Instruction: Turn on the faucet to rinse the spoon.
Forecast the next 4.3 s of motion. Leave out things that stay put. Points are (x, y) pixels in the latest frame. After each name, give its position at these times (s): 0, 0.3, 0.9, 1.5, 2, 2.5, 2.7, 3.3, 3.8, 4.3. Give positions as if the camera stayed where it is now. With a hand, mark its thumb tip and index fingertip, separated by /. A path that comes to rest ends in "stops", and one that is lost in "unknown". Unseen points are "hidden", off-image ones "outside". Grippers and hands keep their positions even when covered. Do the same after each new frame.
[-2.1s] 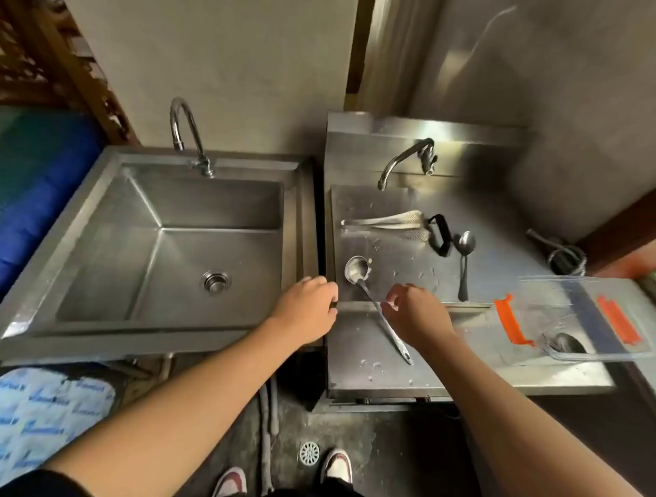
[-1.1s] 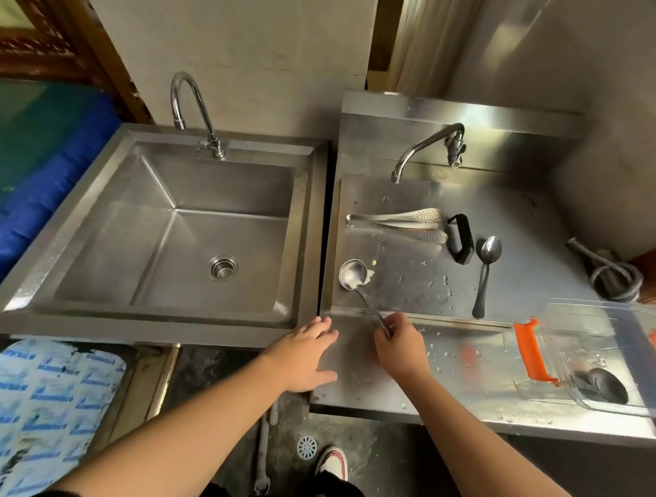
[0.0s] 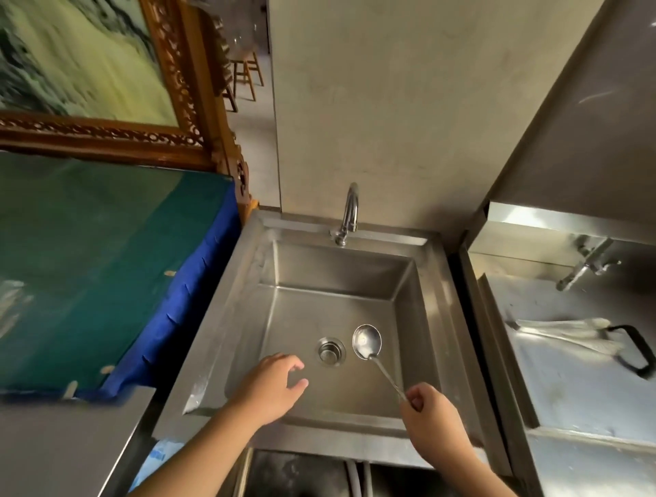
small steel ladle spoon: (387, 376) (383, 334) (380, 295) (353, 292) (352, 280) (354, 280) (354, 280) (352, 280) (349, 284) (344, 285)
left hand: (306, 378)/(304, 366) (316, 320)/(311, 314) (329, 248)/(325, 238) (331, 244)/(332, 236) (326, 240)/(328, 242) (329, 234)/(331, 234) (326, 234)/(329, 236) (328, 247)/(330, 244) (348, 271)/(340, 254) (351, 259)/(335, 259)
right hand: (403, 403)/(406, 411) (392, 352)/(396, 356) (389, 311)/(387, 314) (355, 306)/(354, 308) (355, 290)/(354, 293) (357, 291)/(355, 293) (358, 290)/(356, 293) (354, 290)/(353, 292) (349, 291)/(348, 293) (343, 290)/(342, 294)

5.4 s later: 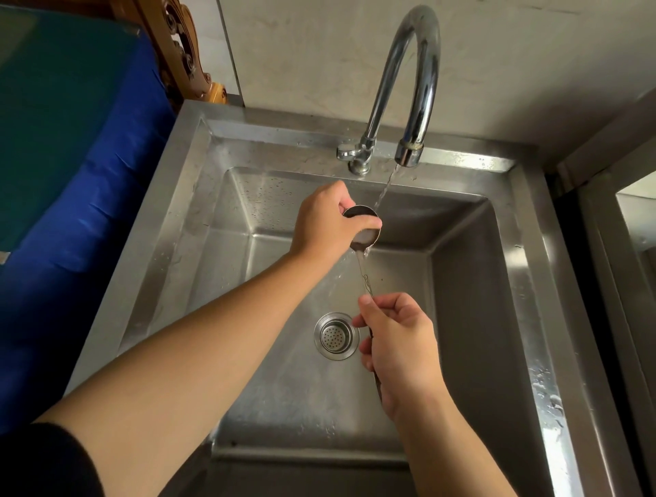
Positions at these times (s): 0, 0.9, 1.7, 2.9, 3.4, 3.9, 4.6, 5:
small steel ladle spoon: (367, 282) (372, 276) (385, 265) (385, 269) (380, 269) (375, 268) (382, 276) (391, 262)
left hand: (382, 223)/(348, 215) (381, 217)/(350, 213) (392, 217)/(389, 205) (414, 220)/(395, 215) (390, 191)/(387, 207) (362, 177)/(384, 203) (407, 222)/(388, 216) (373, 206)/(386, 181)
right hand: (365, 295)/(363, 308) (369, 294)/(371, 306) (389, 289)/(383, 306) (379, 297)/(374, 312) (377, 297)/(368, 317) (378, 291)/(361, 297) (377, 294)/(367, 312) (394, 277)/(379, 287)

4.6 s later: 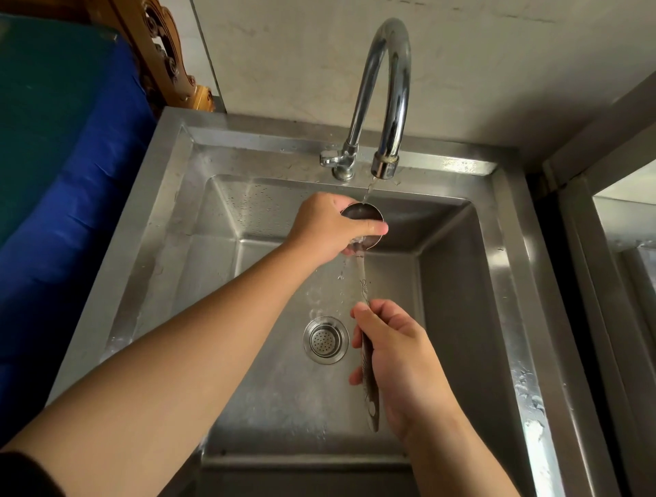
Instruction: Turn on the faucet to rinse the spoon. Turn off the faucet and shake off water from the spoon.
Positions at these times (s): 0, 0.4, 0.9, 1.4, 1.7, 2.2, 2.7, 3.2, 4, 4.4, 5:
small steel ladle spoon: (364, 285) (373, 270) (363, 282) (370, 274) (359, 286) (389, 280) (401, 293) (395, 300) (286, 341) (347, 299) hidden
left hand: (389, 229)/(371, 223) (356, 213)/(367, 188) (377, 218)/(361, 211) (361, 230)/(367, 190) (364, 211)/(358, 205) (334, 195)/(351, 172) (341, 214)/(331, 151) (349, 212)/(326, 182) (293, 350)/(292, 373) (294, 339)/(263, 391) unknown
right hand: (358, 303)/(348, 323) (375, 286)/(359, 297) (365, 298)/(348, 311) (373, 292)/(355, 303) (364, 303)/(344, 314) (391, 298)/(372, 307) (404, 314)/(388, 324) (398, 320)/(382, 328) (381, 336)/(380, 326) (564, 237)/(561, 210) unknown

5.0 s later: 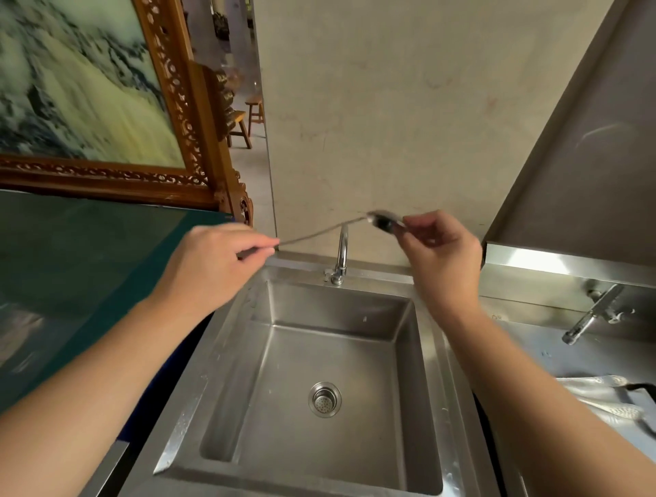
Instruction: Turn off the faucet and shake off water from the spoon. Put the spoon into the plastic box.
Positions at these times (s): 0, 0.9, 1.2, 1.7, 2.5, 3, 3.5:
small steel ladle spoon: (318, 233) (317, 349) (434, 391) outside outside outside outside
left hand: (269, 250)/(276, 239) (245, 361)/(242, 351) (318, 388)/(322, 373) outside outside outside outside
right hand: (394, 230)/(401, 227) (415, 361)/(425, 367) (537, 421)/(555, 422) outside outside outside outside

